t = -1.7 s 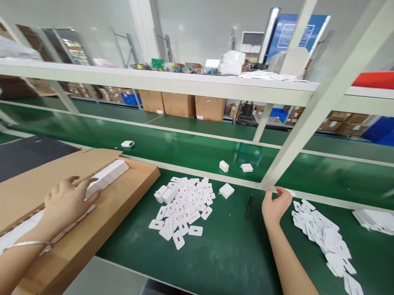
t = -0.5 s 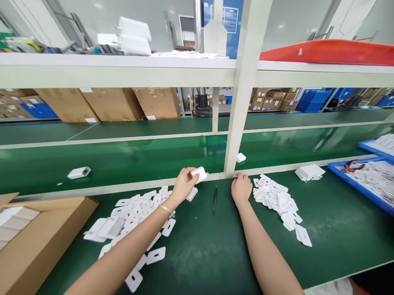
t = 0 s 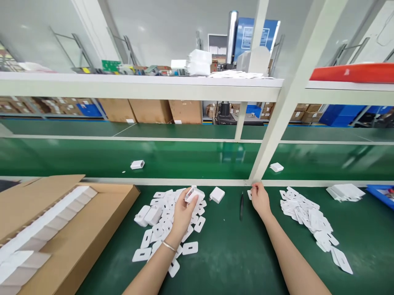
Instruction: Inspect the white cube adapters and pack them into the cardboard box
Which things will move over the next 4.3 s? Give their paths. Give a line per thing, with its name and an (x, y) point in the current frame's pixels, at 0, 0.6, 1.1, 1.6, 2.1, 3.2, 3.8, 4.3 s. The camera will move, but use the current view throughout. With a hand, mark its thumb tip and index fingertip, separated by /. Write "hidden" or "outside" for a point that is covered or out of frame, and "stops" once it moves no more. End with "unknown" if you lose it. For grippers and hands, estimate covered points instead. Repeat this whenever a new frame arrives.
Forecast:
white cube adapter shell: (194, 195) (206, 212) (209, 213) (210, 211) (191, 207) (190, 214) (196, 213) (201, 211)
white slotted cover plate: (249, 194) (236, 193) stops
small green circuit board: hidden (207, 212) (210, 213) (212, 208) (194, 200) (198, 206) (203, 210) (207, 213)
left hand: (198, 194)/(195, 189) (211, 213)/(211, 203) (214, 214)/(215, 204) (214, 215)/(210, 207) (194, 212)/(184, 199) (198, 219)/(193, 205) (205, 215)/(204, 202) (199, 199)/(205, 209)
right hand: (255, 187)/(252, 186) (236, 194)/(240, 193) (239, 194)/(240, 191) stops

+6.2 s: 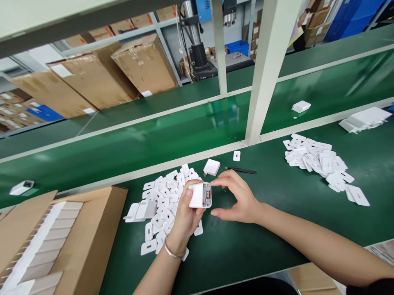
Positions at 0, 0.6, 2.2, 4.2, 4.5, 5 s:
white cube adapter shell: (199, 195) (202, 194) hidden hidden (185, 125) (119, 134)
red and black pliers: hidden hidden hidden (337, 114) (325, 97) (261, 109)
small green circuit board: (207, 195) (210, 193) hidden hidden (197, 100) (129, 120)
right hand: (209, 213)/(209, 185) (211, 203)/(211, 187) (393, 101)/(381, 124) (357, 74)/(317, 98) (386, 25)/(323, 53) (262, 94)/(252, 105)

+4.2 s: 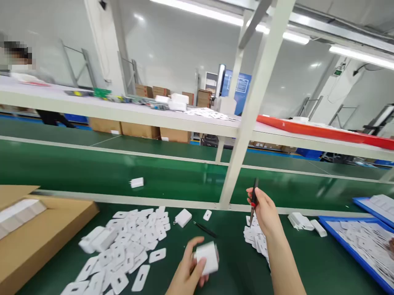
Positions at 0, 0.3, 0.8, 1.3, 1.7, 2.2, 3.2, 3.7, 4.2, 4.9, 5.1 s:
white cube adapter shell: hidden (173, 185) (145, 176) (170, 192) (186, 213) (187, 215) (201, 228) (181, 212) (179, 216) (157, 193) (118, 187)
red and black pliers: (253, 202) (231, 192) (213, 188) (214, 190) (216, 201) (218, 203) (232, 212) (251, 219) (269, 225) (225, 201) (204, 201)
small green circuit board: hidden (194, 178) (167, 176) (186, 197) (198, 228) (198, 230) (209, 234) (221, 234) (233, 234) (204, 221) (189, 226)
right hand: (256, 187)/(248, 191) (237, 180)/(235, 177) (213, 183)/(211, 184) (227, 184)/(228, 187) (242, 203)/(240, 210) (247, 196)/(240, 209) (256, 188)/(253, 195) unknown

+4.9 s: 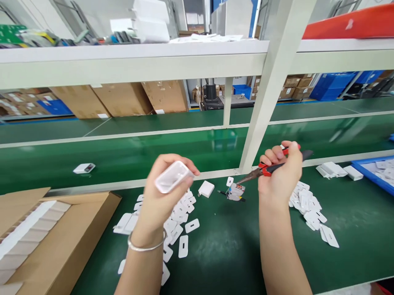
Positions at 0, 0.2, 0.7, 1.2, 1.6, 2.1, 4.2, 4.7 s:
white cube adapter shell: (174, 178) (113, 182) (137, 177) (148, 174) (132, 209) outside (77, 35) (77, 35)
red and black pliers: (263, 170) (234, 173) (198, 178) (240, 159) (242, 182) (234, 183) (237, 213) (237, 215)
small green circuit board: (235, 193) (219, 198) (196, 212) (189, 225) stops
left hand: (194, 177)/(186, 166) (151, 174)/(132, 163) (161, 171)/(143, 163) (166, 177)/(142, 164) (152, 215)/(124, 204) outside (148, 78)/(140, 29) unknown
right hand: (292, 137)/(287, 146) (240, 142)/(241, 152) (189, 167)/(190, 166) (218, 152)/(224, 153) (223, 192)/(233, 187) (214, 198)/(233, 192) (208, 202)/(208, 200) unknown

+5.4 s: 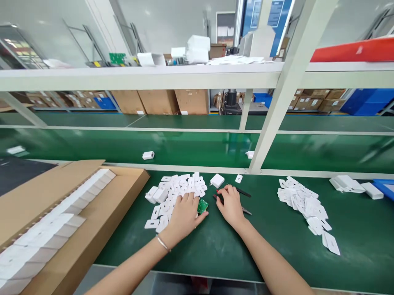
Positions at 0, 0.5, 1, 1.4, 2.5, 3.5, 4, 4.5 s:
white cube adapter: (148, 155) (148, 155) (148, 155) (148, 155) (214, 160) (209, 193) (200, 194) (203, 195)
white slotted cover plate: (239, 179) (239, 179) (239, 179) (239, 179) (240, 179) (228, 187) (201, 192) (203, 193)
red and black pliers: (241, 209) (241, 206) (240, 205) (240, 205) (232, 202) (232, 202) (222, 199) (245, 232)
small green circuit board: (202, 206) (190, 181) hidden hidden hidden hidden hidden hidden
left hand: (203, 204)/(197, 199) (189, 181)/(187, 181) unknown
right hand: (220, 194)/(218, 192) (222, 194)/(218, 193) (222, 193)/(219, 193) (221, 193)/(218, 191) (237, 181)/(239, 178) (228, 182)/(227, 181) (217, 197)/(220, 186) (240, 236)/(240, 235)

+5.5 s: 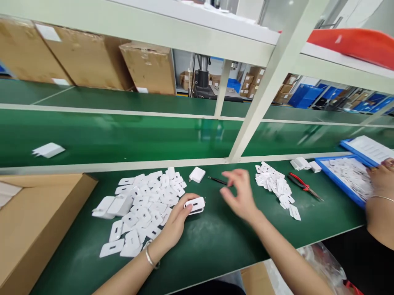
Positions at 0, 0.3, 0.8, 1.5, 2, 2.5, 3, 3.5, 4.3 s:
white cube adapter: (195, 207) (190, 209) (191, 204) (193, 205) (195, 200) (197, 202) (198, 200) (197, 199) (200, 198)
left hand: (193, 201)/(200, 200) (190, 201)/(198, 201) (186, 198)/(199, 200) (193, 206)/(200, 198) (195, 206)/(204, 194) (193, 204)/(205, 195) (193, 203)/(203, 193) (196, 201)/(207, 194) (200, 207)/(207, 192)
right hand: (231, 185)/(229, 173) (198, 208)/(193, 197) (198, 211)/(195, 198) (200, 202)/(192, 195) (200, 202)/(197, 191) (200, 201)/(196, 196) (199, 200)/(197, 194) (200, 197)/(198, 195) (206, 192)/(199, 187)

